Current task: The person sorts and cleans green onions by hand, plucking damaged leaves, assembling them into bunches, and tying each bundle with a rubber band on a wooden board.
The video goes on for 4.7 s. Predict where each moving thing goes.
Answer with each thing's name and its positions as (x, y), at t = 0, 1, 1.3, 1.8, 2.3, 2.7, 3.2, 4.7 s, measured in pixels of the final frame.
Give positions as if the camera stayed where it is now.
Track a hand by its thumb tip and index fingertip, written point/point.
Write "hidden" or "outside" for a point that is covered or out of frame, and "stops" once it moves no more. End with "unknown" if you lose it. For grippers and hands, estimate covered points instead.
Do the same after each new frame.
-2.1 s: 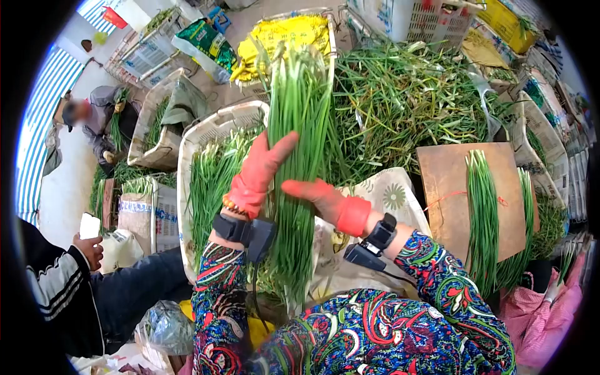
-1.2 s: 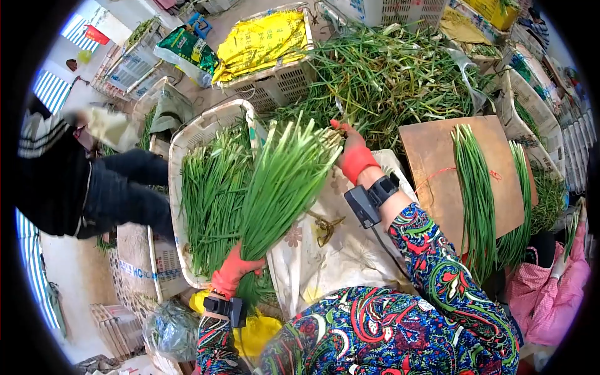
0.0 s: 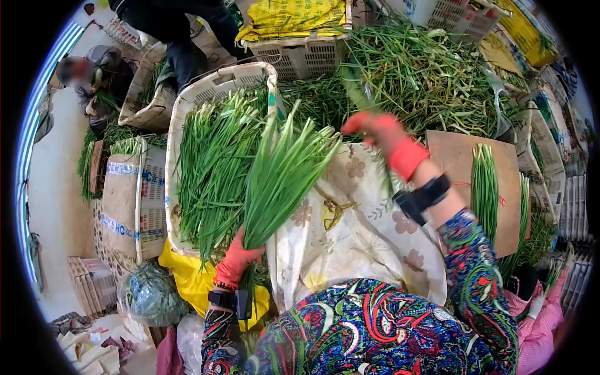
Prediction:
bunch of green onions: (278, 180) (283, 182) (284, 185) (288, 183) (289, 164) (287, 181) stops
handful of damaged onion leaves: (356, 94) (333, 97) (293, 138) (317, 136) (309, 97) (428, 38) hidden hidden
left hand: (263, 249)/(254, 223) (267, 252)/(260, 228) (268, 252)/(260, 226) (273, 250)/(263, 226) (272, 241)/(262, 218) (266, 246)/(255, 224) (265, 246)/(253, 221) (274, 252)/(271, 238)
right hand: (361, 116)/(353, 118) (353, 124)/(351, 109) (317, 147)/(313, 143) (324, 160)/(325, 163) (353, 116)/(353, 108) (422, 55)/(432, 36) (340, 123)/(338, 124) (352, 163)/(353, 157)

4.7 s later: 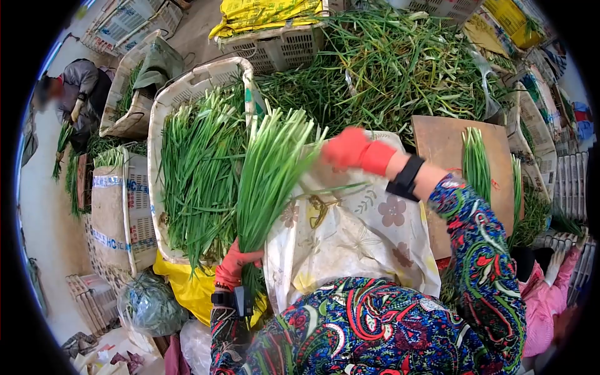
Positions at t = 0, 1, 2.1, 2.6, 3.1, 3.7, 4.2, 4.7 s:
left hand: (261, 256)/(257, 241) (264, 254)/(260, 241) (262, 251)/(254, 229) (259, 247)/(244, 223) (255, 244)/(241, 217) (258, 246)/(244, 221) (259, 247)/(245, 219) (260, 248)/(253, 227)
right hand: (334, 158)/(334, 151) (337, 117)/(335, 123) (304, 148)/(304, 159) (330, 105)/(327, 112) (306, 139)/(307, 145) (331, 109)/(329, 107) (304, 165)/(309, 147) (349, 72)/(349, 68)

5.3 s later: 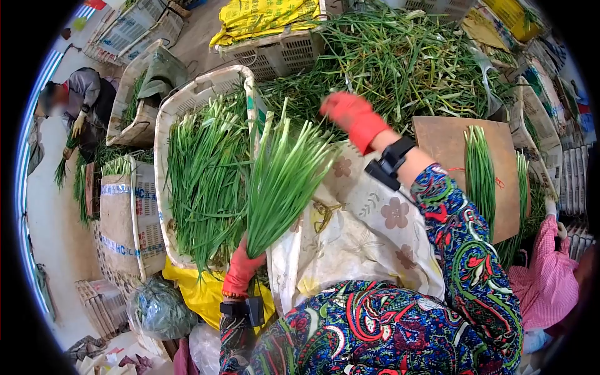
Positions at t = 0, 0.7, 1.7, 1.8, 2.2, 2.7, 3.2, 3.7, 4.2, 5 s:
bunch of green onions: (281, 186) (281, 185) (283, 186) (282, 185) (282, 185) (325, 217) (318, 214) (306, 234) (296, 234) (297, 237)
left hand: (262, 252)/(251, 231) (264, 252)/(253, 229) (263, 252)/(251, 228) (262, 253)/(252, 230) (261, 252)/(249, 226) (284, 293)/(295, 260) (283, 241)/(313, 231) (273, 259)/(313, 262) (271, 271)/(305, 260) (290, 285)/(301, 256)
right hand: (326, 105)/(329, 103) (347, 131)/(348, 131) (315, 141)/(319, 135) (321, 115)/(323, 111) (356, 135)/(353, 150) (328, 161)/(304, 161) (316, 144)/(278, 156) (338, 132)/(314, 139) (332, 193)/(339, 188) (331, 200)/(310, 192)

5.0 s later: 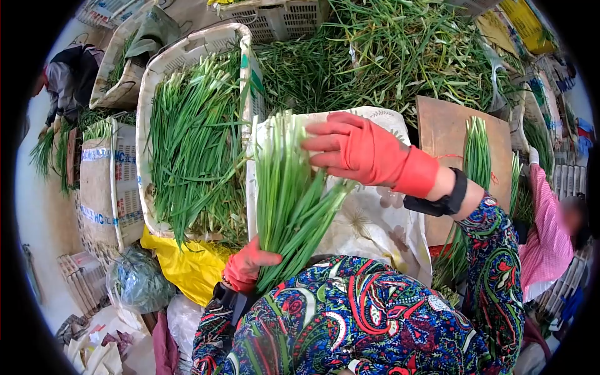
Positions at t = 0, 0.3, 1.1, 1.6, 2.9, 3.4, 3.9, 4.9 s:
bunch of green onions: (289, 206) (296, 206) (293, 207) (292, 205) (299, 205) (295, 220) (298, 223) (327, 212)
left hand: (279, 261)/(291, 228) (281, 266)/(293, 230) (280, 264)/(291, 230) (282, 262)/(292, 228) (281, 273)/(292, 233) (268, 236)/(288, 224) (276, 233)/(292, 228) (312, 265)/(315, 226)
right hand: (333, 168)/(311, 156) (391, 42)/(390, 37) (336, 165)/(332, 167) (338, 160)/(323, 147) (350, 74)/(341, 62) (299, 194)/(270, 183) (279, 217)/(266, 210) (320, 169)/(313, 165)

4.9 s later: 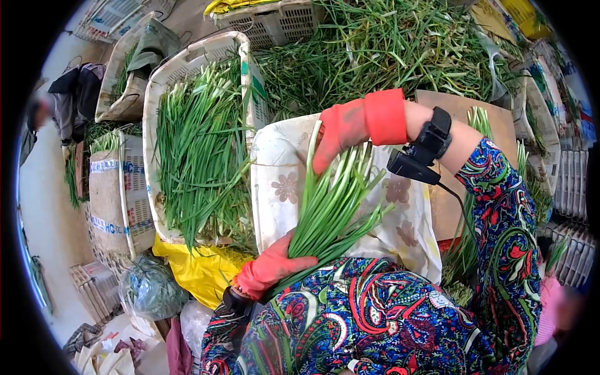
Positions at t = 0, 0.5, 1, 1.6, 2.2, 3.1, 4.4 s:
bunch of green onions: (330, 211) (315, 205) (312, 204) (316, 203) (309, 204) (302, 207) (284, 204)
left hand: (316, 263)/(319, 225) (308, 256)/(310, 223) (308, 256)/(305, 223) (312, 257)/(310, 224) (294, 253)/(298, 224) (283, 245)/(293, 224) (270, 238)/(284, 212)
right hand: (318, 168)/(313, 165) (343, 112)/(332, 85) (323, 164)/(309, 136) (320, 151)/(321, 148) (413, 22)/(406, 23) (376, 15)/(366, 16) (379, 106)/(361, 122)

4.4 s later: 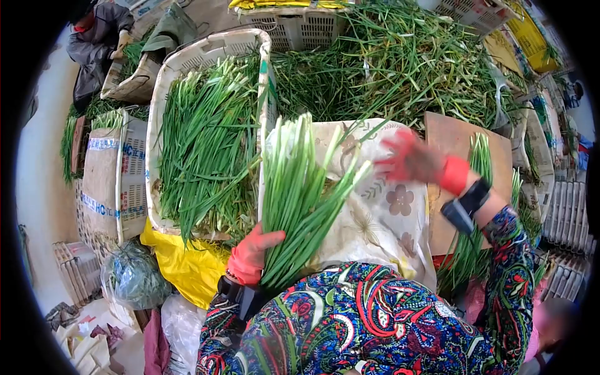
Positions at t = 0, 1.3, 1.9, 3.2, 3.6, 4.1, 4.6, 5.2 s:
bunch of green onions: (298, 204) (204, 176) (229, 182) (520, 229) (501, 213) (493, 203) (486, 209) (478, 198)
left hand: (283, 236)/(296, 213) (205, 217)/(237, 199) (245, 220)/(272, 210) (492, 141)/(515, 153) (489, 147)/(503, 163) (481, 157)/(502, 166) (475, 161)/(500, 165) (477, 170)/(497, 166)
right hand: (398, 122)/(377, 135) (228, 260)/(205, 263) (253, 279)/(240, 269) (542, 229)/(546, 206) (518, 257)/(514, 244) (498, 219)/(510, 204) (538, 227)/(532, 223) (489, 166)/(487, 166)

